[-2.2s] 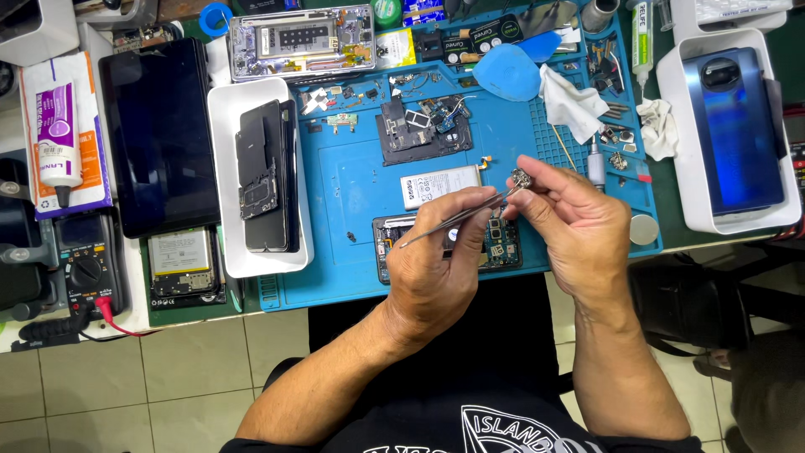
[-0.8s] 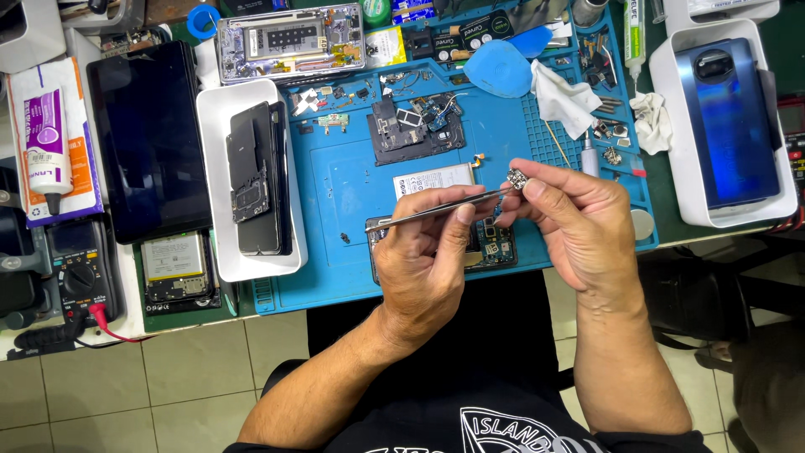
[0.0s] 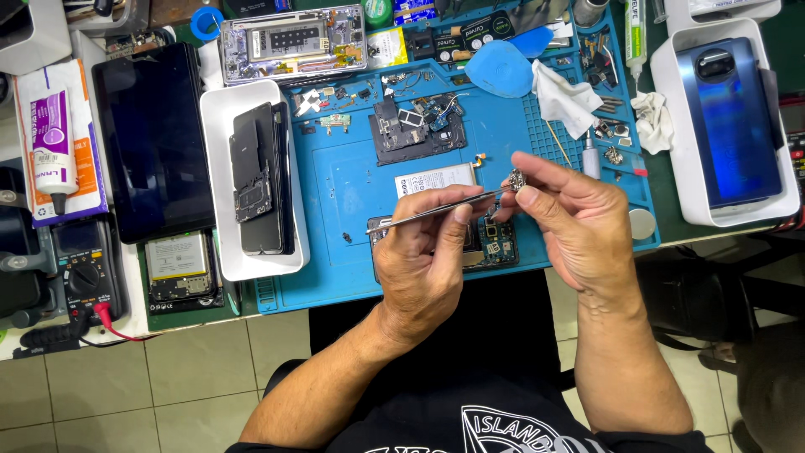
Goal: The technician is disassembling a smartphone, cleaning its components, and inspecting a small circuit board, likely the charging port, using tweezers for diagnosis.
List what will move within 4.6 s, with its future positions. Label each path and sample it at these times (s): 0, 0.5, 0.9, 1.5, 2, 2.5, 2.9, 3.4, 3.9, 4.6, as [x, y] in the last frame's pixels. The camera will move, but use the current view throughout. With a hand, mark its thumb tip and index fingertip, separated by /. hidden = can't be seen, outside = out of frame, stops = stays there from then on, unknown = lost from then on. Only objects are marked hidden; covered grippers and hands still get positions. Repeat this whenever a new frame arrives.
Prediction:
metal tweezers: [436, 210] [431, 202] [437, 206] [435, 205] [435, 205] [432, 196] [433, 185] [430, 179] [425, 158] [430, 181]
left hand: [464, 212]/[460, 192] [455, 203]/[456, 191] [462, 205]/[464, 190] [459, 205]/[457, 192] [460, 205]/[459, 192] [454, 193]/[452, 185] [442, 177]/[449, 177] [430, 173]/[436, 182] [419, 152]/[419, 158] [449, 172]/[449, 173]
right hand: [521, 197]/[523, 152] [521, 190]/[518, 158] [522, 193]/[521, 160] [521, 197]/[521, 163] [523, 196]/[519, 164] [523, 195]/[517, 168] [523, 195]/[517, 168] [526, 192]/[523, 166] stops

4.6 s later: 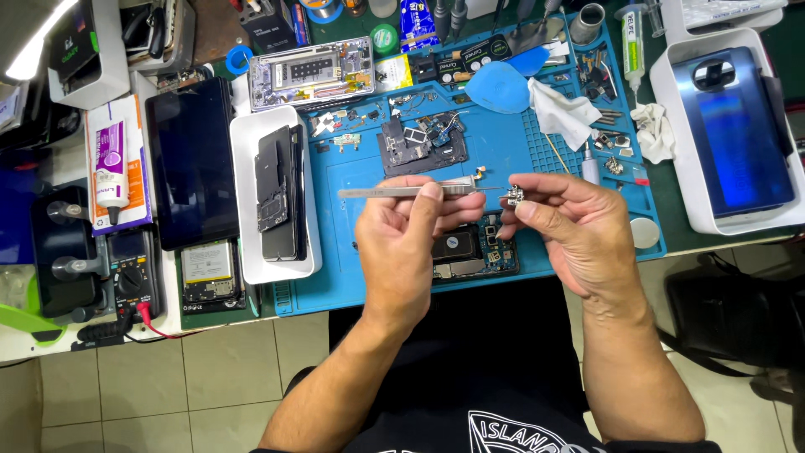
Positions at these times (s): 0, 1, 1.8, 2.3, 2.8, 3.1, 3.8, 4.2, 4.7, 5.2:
metal tweezers: [421, 191] [424, 217] [433, 224] [420, 199] [432, 195] [434, 197] [418, 198] [412, 215] [420, 232] [416, 226]
left hand: [437, 183]/[441, 184] [447, 214]/[443, 204] [451, 219]/[449, 212] [437, 193]/[438, 190] [445, 187]/[449, 193] [444, 187]/[450, 196] [438, 189]/[435, 184] [435, 210]/[432, 200] [443, 227]/[437, 219] [444, 221]/[440, 214]
right hand: [519, 206]/[517, 177] [502, 219]/[506, 184] stops

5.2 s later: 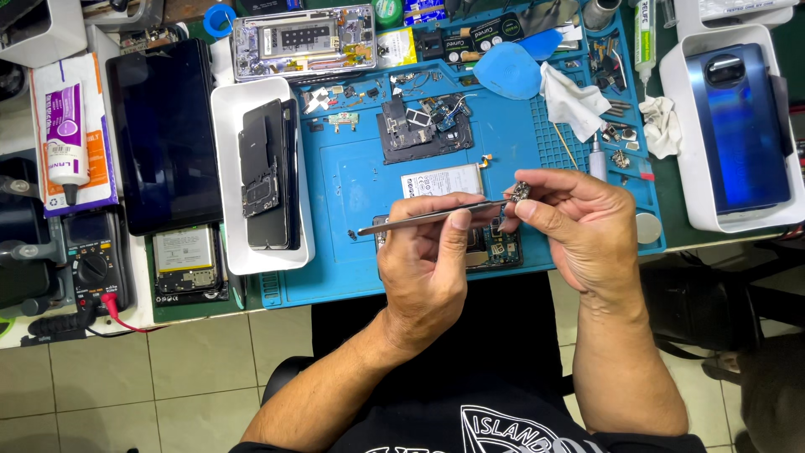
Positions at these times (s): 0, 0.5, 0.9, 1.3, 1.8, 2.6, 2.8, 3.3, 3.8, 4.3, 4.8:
metal tweezers: [433, 218] [436, 221] [449, 245] [484, 278] [357, 217] [335, 232] [326, 235] [424, 250] [447, 230] [445, 233] [445, 238]
left hand: [463, 213]/[459, 205] [464, 216]/[459, 206] [478, 226]/[469, 219] [503, 250]/[499, 243] [383, 210]/[377, 194] [352, 223]/[342, 208] [350, 226]/[334, 208] [458, 244]/[449, 226] [472, 224]/[468, 206] stops
right hand: [515, 210]/[523, 175] [516, 212]/[524, 173] [512, 212]/[521, 175] [516, 207]/[525, 171] [514, 205]/[519, 172] [529, 186]/[519, 180] [529, 187]/[521, 170] [531, 182]/[524, 173] [531, 192]/[521, 170] [527, 197]/[518, 177] [526, 199]/[518, 180]

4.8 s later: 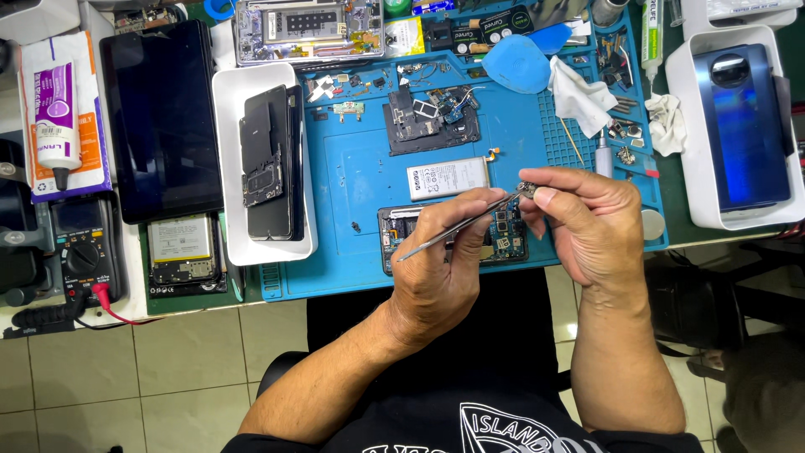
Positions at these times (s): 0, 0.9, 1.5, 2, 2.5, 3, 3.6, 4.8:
metal tweezers: [459, 226] [438, 197] [391, 209] [323, 246] [304, 260] [295, 279] [439, 253] [445, 249]
left hand: [487, 215]/[483, 199] [465, 196]/[464, 186] [410, 210]/[408, 203] [351, 243]/[346, 231] [321, 238]/[310, 235] [319, 248]/[304, 242] [460, 232]/[455, 225] [464, 231]/[465, 225]

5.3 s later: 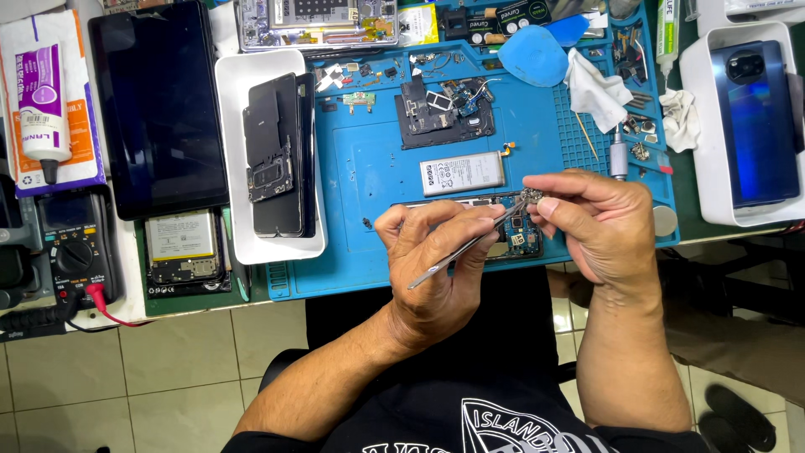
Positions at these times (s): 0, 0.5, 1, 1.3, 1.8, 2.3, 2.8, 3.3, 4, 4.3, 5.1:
right hand: [538, 202]/[533, 178] [533, 210]/[533, 176] [529, 213]/[530, 179] [531, 214]/[531, 180] [537, 206]/[539, 175] [535, 208]/[542, 186] [532, 209]/[543, 190] [533, 208]/[545, 191] [533, 209]/[546, 185] [531, 210]/[543, 177] [533, 212]/[538, 187]

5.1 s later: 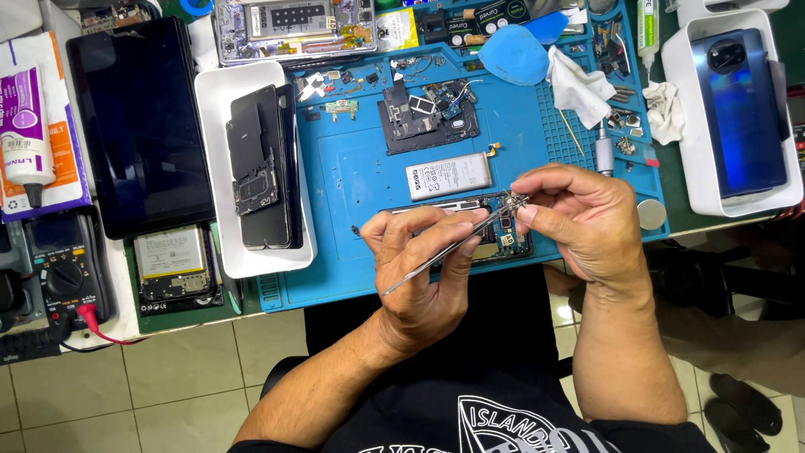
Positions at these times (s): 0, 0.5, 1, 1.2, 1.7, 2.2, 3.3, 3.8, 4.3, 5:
metal tweezers: [444, 252] [443, 247] [441, 250] [444, 252] [444, 253] [446, 254] [422, 213] [426, 218] [429, 217] [276, 157]
left hand: [474, 237]/[468, 228] [477, 232]/[471, 223] [473, 234]/[467, 225] [475, 235]/[468, 228] [474, 235]/[470, 229] [475, 236]/[471, 227] [451, 215]/[448, 207] [453, 216]/[452, 212] [453, 216]/[451, 212] [301, 170]/[297, 171]
right hand: [519, 213]/[523, 187] [517, 216]/[520, 191] [518, 217]/[522, 192] [517, 218]/[523, 191] [517, 217]/[521, 191] [516, 217]/[519, 192] [514, 217]/[515, 190] [511, 216]/[511, 206] [513, 208]/[515, 207] [530, 201]/[529, 197]

